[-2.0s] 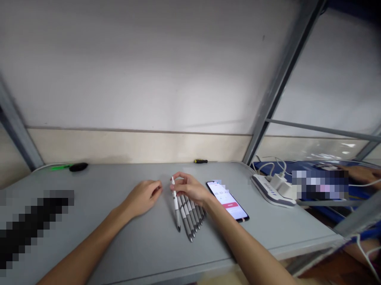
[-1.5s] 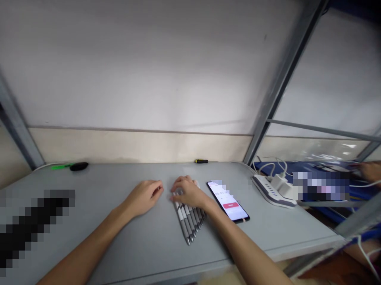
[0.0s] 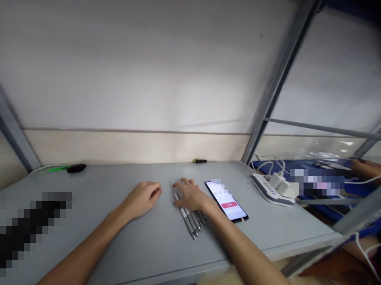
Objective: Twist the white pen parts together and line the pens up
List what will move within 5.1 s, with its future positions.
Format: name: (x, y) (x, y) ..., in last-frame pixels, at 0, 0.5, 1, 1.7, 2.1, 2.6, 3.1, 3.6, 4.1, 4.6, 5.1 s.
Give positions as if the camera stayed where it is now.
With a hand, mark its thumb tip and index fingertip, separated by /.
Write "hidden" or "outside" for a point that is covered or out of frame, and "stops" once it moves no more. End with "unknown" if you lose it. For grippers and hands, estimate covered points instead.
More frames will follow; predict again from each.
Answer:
bunch of white and grey pens: (192, 215) (196, 219) (196, 219) (194, 216) (187, 208) (159, 192) (159, 182) (161, 184) (160, 185) (158, 186) (158, 205)
left hand: (160, 190)/(158, 198) (160, 190)/(157, 198) (161, 190)/(159, 198) (162, 191)/(158, 199) (166, 192)/(164, 198) (170, 201)/(172, 187) (169, 193)/(169, 179) (170, 197)/(171, 182) (168, 200)/(171, 193) (162, 197)/(160, 199) (171, 198)/(168, 197)
right hand: (176, 204)/(172, 187) (179, 203)/(171, 188) (180, 202)/(171, 190) (176, 196)/(174, 195) (177, 185)/(178, 182) (156, 180)/(156, 176) (149, 183)/(158, 162) (152, 185)/(153, 174) (146, 193)/(152, 180) (149, 184)/(157, 173) (159, 180)/(159, 180)

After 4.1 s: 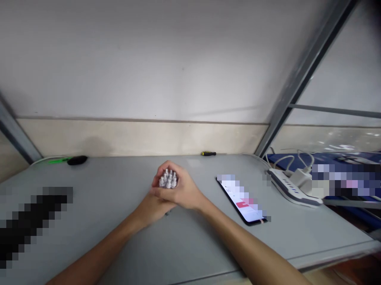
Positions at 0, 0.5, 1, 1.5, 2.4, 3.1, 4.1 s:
bunch of white and grey pens: (168, 184) (166, 184) (166, 206) (162, 208) (154, 205) (155, 207) (142, 210)
white and grey pen: hidden hidden hidden (178, 211) (174, 208) (174, 208) (178, 193)
left hand: (177, 199)/(179, 191) (170, 195)/(168, 198) (180, 197)/(176, 194) (176, 196)/(171, 190) (168, 190)/(160, 179) (171, 194)/(168, 180) (155, 195)/(158, 181)
right hand: (152, 194)/(159, 178) (155, 182)/(163, 169) (166, 176)/(166, 176) (165, 178)/(165, 181) (167, 183)/(164, 179) (167, 185)/(165, 180) (186, 190)/(182, 191)

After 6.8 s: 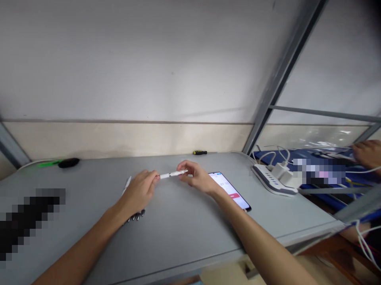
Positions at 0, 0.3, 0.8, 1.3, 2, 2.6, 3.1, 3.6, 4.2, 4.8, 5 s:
left hand: (157, 177)/(158, 185) (161, 179)/(160, 184) (160, 179)/(160, 184) (160, 180)/(160, 185) (161, 180)/(166, 179) (157, 176)/(163, 176) (161, 179)/(162, 182) (162, 182)/(164, 186) (161, 178)/(159, 174) (158, 174)/(157, 183) (157, 177)/(159, 180)
right hand: (178, 175)/(178, 175) (178, 175)/(180, 177) (177, 177)/(177, 180) (177, 180)/(174, 180) (176, 179)/(171, 177) (184, 173)/(180, 172) (174, 180)/(170, 178) (173, 182)/(174, 189) (176, 175)/(183, 185) (176, 176)/(184, 185) (176, 176)/(181, 188)

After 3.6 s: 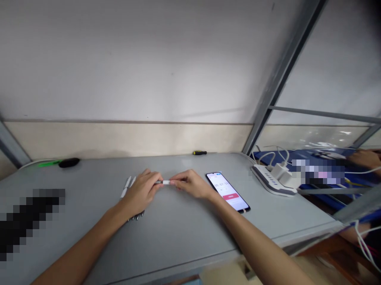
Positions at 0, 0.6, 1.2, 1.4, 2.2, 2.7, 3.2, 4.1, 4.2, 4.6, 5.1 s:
white and grey pen: (166, 182) (167, 177) (167, 178) (168, 179) (186, 171) (195, 176) (195, 175) (195, 177) (196, 181) (200, 194) (197, 196)
white and grey pen: hidden hidden hidden hidden hidden hidden (148, 197) (152, 190) (153, 190) (155, 186) (159, 182)
left hand: (162, 183)/(163, 186) (160, 178)/(158, 174) (157, 174)/(156, 183) (156, 178)/(159, 180) (156, 180)/(157, 184) (151, 184)/(152, 184) (155, 187)/(156, 187) (155, 190)/(160, 185) (155, 190)/(160, 184) (157, 184)/(161, 181) (160, 182)/(162, 181)
right hand: (172, 182)/(174, 189) (175, 176)/(183, 186) (175, 176)/(183, 186) (175, 177)/(180, 188) (192, 157)/(187, 157) (193, 157)/(193, 154) (193, 157)/(193, 154) (190, 159)/(187, 158) (187, 162)/(185, 163) (188, 177)/(190, 181) (189, 178)/(190, 178)

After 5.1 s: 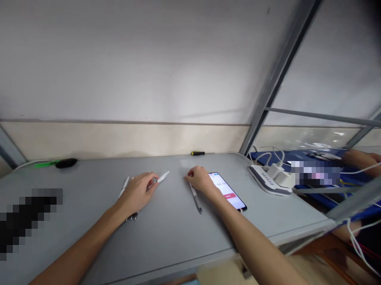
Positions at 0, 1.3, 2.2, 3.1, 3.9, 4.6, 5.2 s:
white and grey pen: (157, 182) (162, 178) (160, 173) (162, 177) (164, 180) (165, 175) (161, 179)
left hand: (158, 182)/(160, 181) (148, 181)/(153, 188) (155, 177)/(154, 182) (156, 179)/(157, 183) (158, 182)/(162, 182) (153, 179)/(159, 177) (156, 181)/(159, 182)
right hand: (187, 178)/(188, 178) (175, 172)/(178, 183) (176, 172)/(173, 172) (176, 174)/(174, 178) (176, 180)/(175, 181) (182, 176)/(176, 173) (172, 179)/(166, 177)

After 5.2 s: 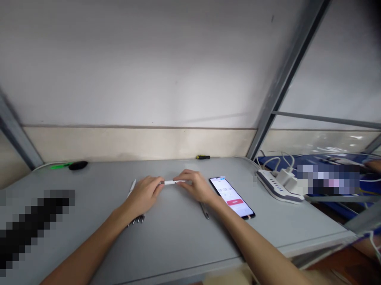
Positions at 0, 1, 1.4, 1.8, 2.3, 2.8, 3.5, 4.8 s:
white and grey pen: (168, 182) (168, 181) (168, 181) (169, 181) (168, 181) (169, 183) (169, 179) (202, 180)
left hand: (163, 184)/(166, 186) (164, 184)/(165, 186) (163, 184)/(166, 186) (164, 183)/(166, 186) (163, 183)/(166, 185) (164, 183)/(166, 187) (159, 181)/(161, 187) (154, 186)/(154, 185)
right hand: (179, 183)/(173, 181) (181, 180)/(180, 180) (181, 182)/(180, 179) (182, 179)/(183, 184) (182, 181)/(180, 177) (184, 174)/(186, 186) (182, 175)/(184, 185) (200, 158)/(199, 159)

